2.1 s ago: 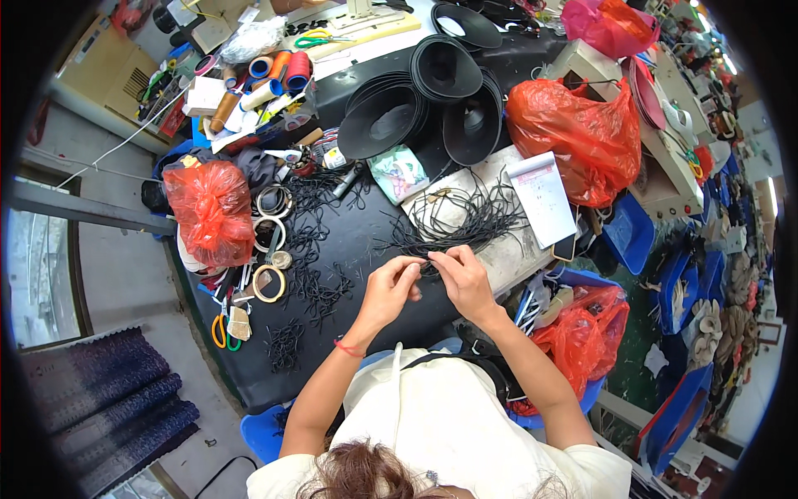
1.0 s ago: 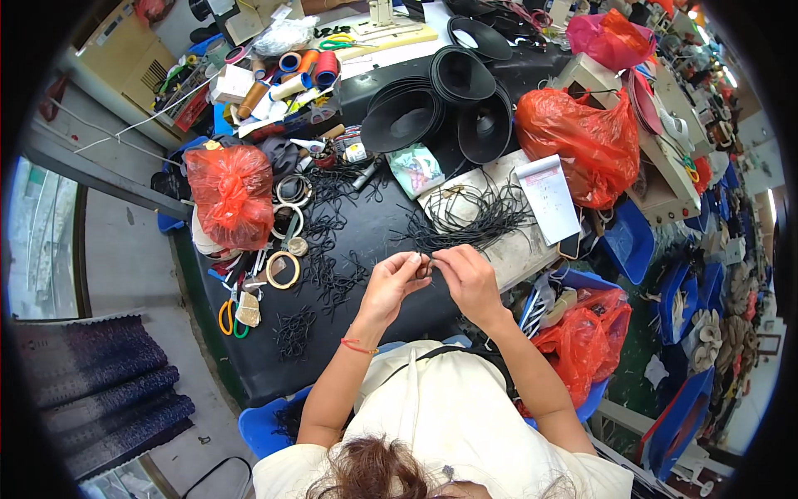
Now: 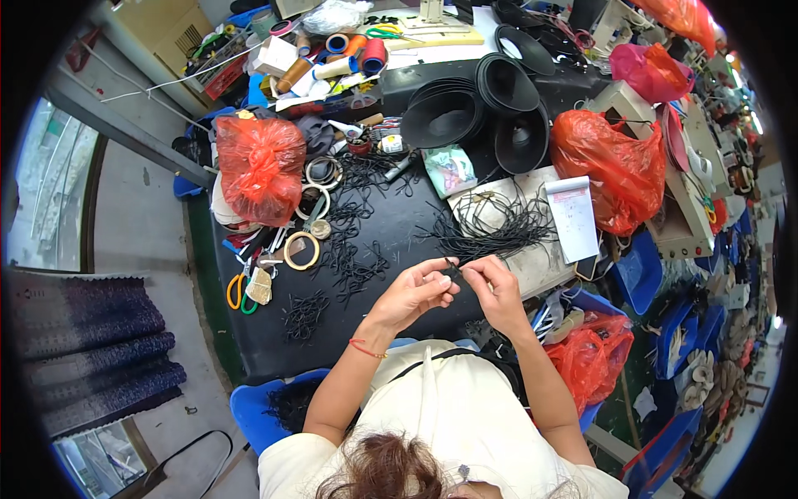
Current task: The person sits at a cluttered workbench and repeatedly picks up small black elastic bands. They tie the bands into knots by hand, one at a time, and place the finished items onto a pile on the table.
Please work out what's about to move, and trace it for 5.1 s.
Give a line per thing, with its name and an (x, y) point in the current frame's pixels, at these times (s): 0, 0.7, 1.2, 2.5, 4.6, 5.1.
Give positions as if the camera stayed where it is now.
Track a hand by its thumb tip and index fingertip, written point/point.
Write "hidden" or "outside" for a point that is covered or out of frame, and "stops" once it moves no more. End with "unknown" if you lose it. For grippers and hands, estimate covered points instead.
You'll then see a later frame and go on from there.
black elastic cord: (454, 268) (454, 276) (451, 273) (442, 264) (462, 283) (454, 261)
left hand: (447, 280)/(456, 269) (443, 273)/(449, 257) (443, 268)/(449, 263) (444, 270)/(444, 266) (456, 287)/(460, 290) (449, 257)/(463, 254)
right hand: (472, 274)/(469, 270) (463, 281)/(460, 278) (459, 284)/(456, 281) (449, 261)/(454, 260) (470, 290)/(462, 283) (472, 278)/(474, 273)

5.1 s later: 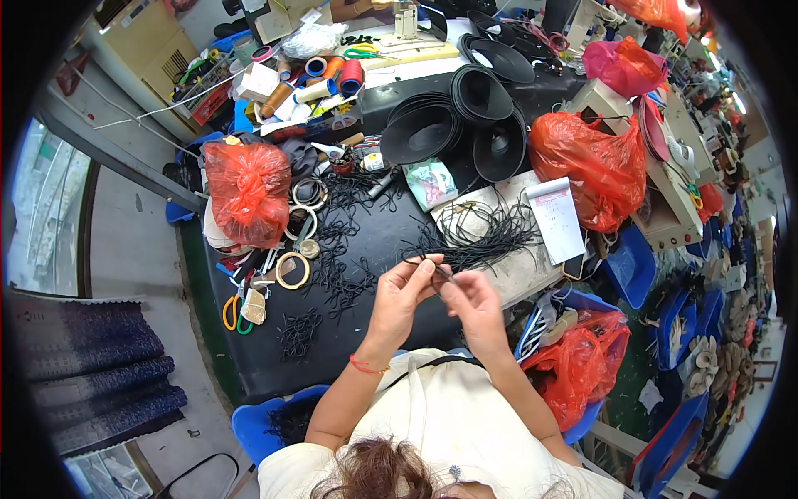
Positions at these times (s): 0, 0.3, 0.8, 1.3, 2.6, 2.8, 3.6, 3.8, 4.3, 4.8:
black elastic cord: (435, 269) (443, 284) (437, 273) (452, 286) hidden hidden hidden hidden hidden hidden
black elastic cord: hidden hidden hidden hidden (451, 252) (454, 258) (441, 266) (440, 275) (456, 277) (441, 277)
left hand: (429, 266)/(443, 262) (442, 278)/(455, 286) (434, 272)/(446, 268) (447, 291)/(452, 283) (432, 267)/(433, 263) (441, 259)/(447, 261) (426, 257)/(432, 261) (437, 264)/(442, 268) (442, 286)/(447, 279) (433, 277)/(437, 269)
right hand: (453, 284)/(456, 279) (452, 266)/(443, 268) (469, 255)/(450, 256) (459, 272)/(458, 278) (466, 249)/(468, 243) (463, 247)/(463, 240) (455, 273)/(455, 266) (452, 271)/(453, 265) (464, 267)/(465, 264) (453, 291)/(448, 282)

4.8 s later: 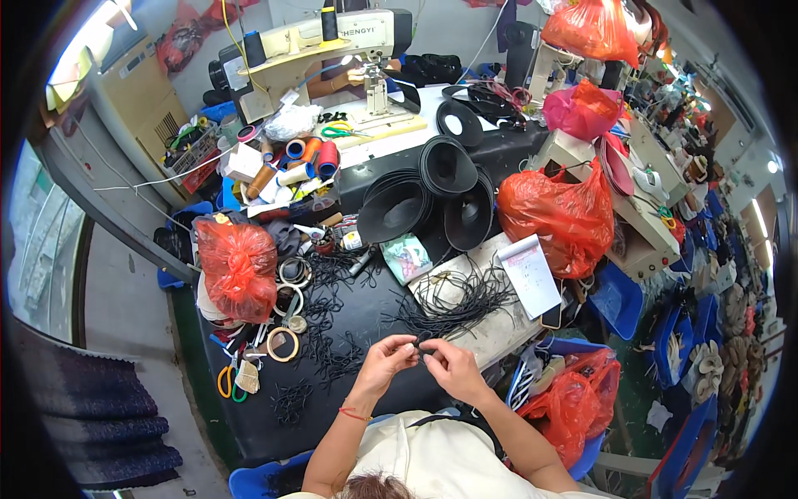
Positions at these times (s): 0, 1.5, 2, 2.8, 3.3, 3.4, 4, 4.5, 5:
black elastic cord: (418, 347) (434, 349) (431, 359) (442, 353) (433, 347) stops
left hand: (411, 347)/(415, 339) (428, 367)/(426, 348) (430, 366)/(426, 361) (438, 360)/(440, 365) (425, 353)/(429, 357) (423, 353)/(427, 357) (423, 345)/(427, 351) (428, 351)/(427, 347) (429, 342)/(439, 345)
right hand: (430, 358)/(425, 351) (435, 336)/(437, 344) (435, 345)/(439, 358) (444, 332)/(448, 350) (436, 348)/(433, 348) (434, 346)/(431, 344) (435, 344)/(427, 341) (439, 331)/(441, 345) (442, 328)/(435, 330)

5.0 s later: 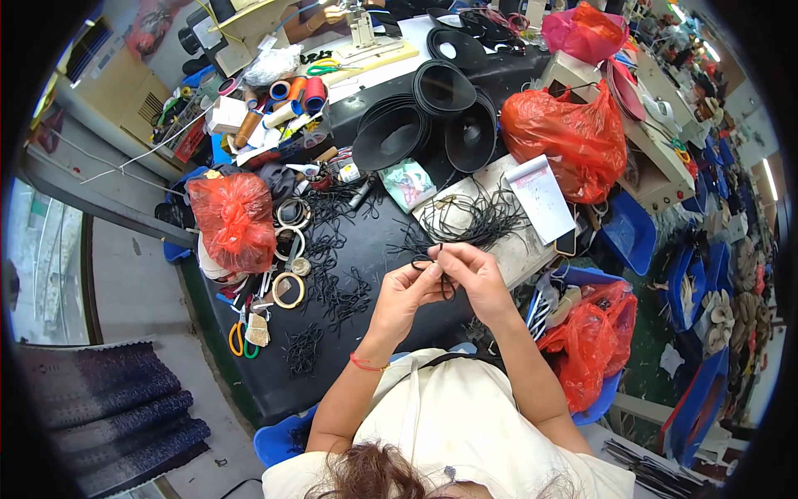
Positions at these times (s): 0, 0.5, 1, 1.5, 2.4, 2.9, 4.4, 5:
black elastic cord: hidden hidden hidden hidden hidden (444, 251) (429, 263) (420, 273)
left hand: (434, 267)/(446, 270) (436, 275)/(446, 276) (437, 273)/(440, 264) (432, 270)/(435, 264) (428, 268)/(426, 258) (427, 262)/(433, 262) (416, 270)/(421, 273) (413, 273)/(417, 265)
right hand: (448, 250)/(440, 254) (456, 246)/(442, 256) (451, 268)/(449, 267) (446, 275)/(440, 271) (460, 252)/(459, 250) (459, 245)/(462, 239) (445, 273)/(441, 266) (431, 282)/(426, 275)

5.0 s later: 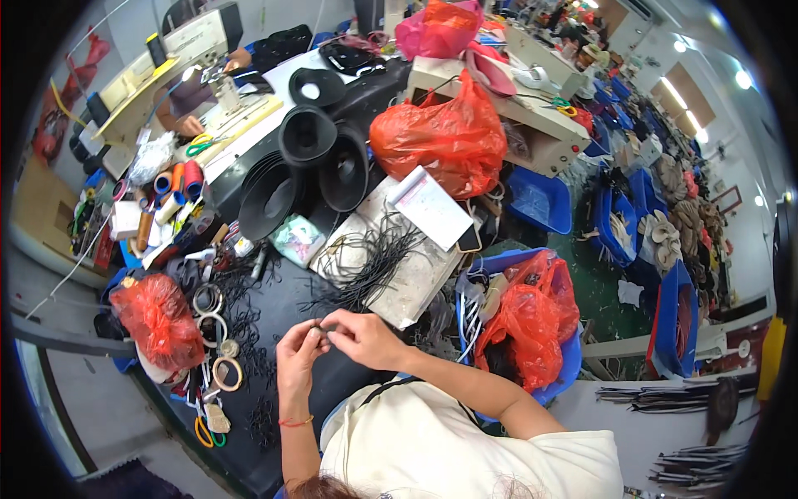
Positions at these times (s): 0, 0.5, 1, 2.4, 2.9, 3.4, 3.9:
black elastic cord: (322, 328) (323, 323) (333, 334) (345, 331) (344, 337) (337, 328) (320, 324)
left hand: (316, 329)/(320, 320) (322, 328)/(317, 323) (334, 343)/(327, 332) (343, 340)/(343, 341) (347, 342)/(352, 342) (337, 333)/(343, 332) (318, 319)/(326, 310)
right hand: (333, 334)/(327, 329) (329, 324)/(334, 325) (330, 324)/(331, 325) (343, 319)/(347, 330) (348, 317)/(352, 331) (348, 321)/(345, 324) (338, 330)/(332, 325)

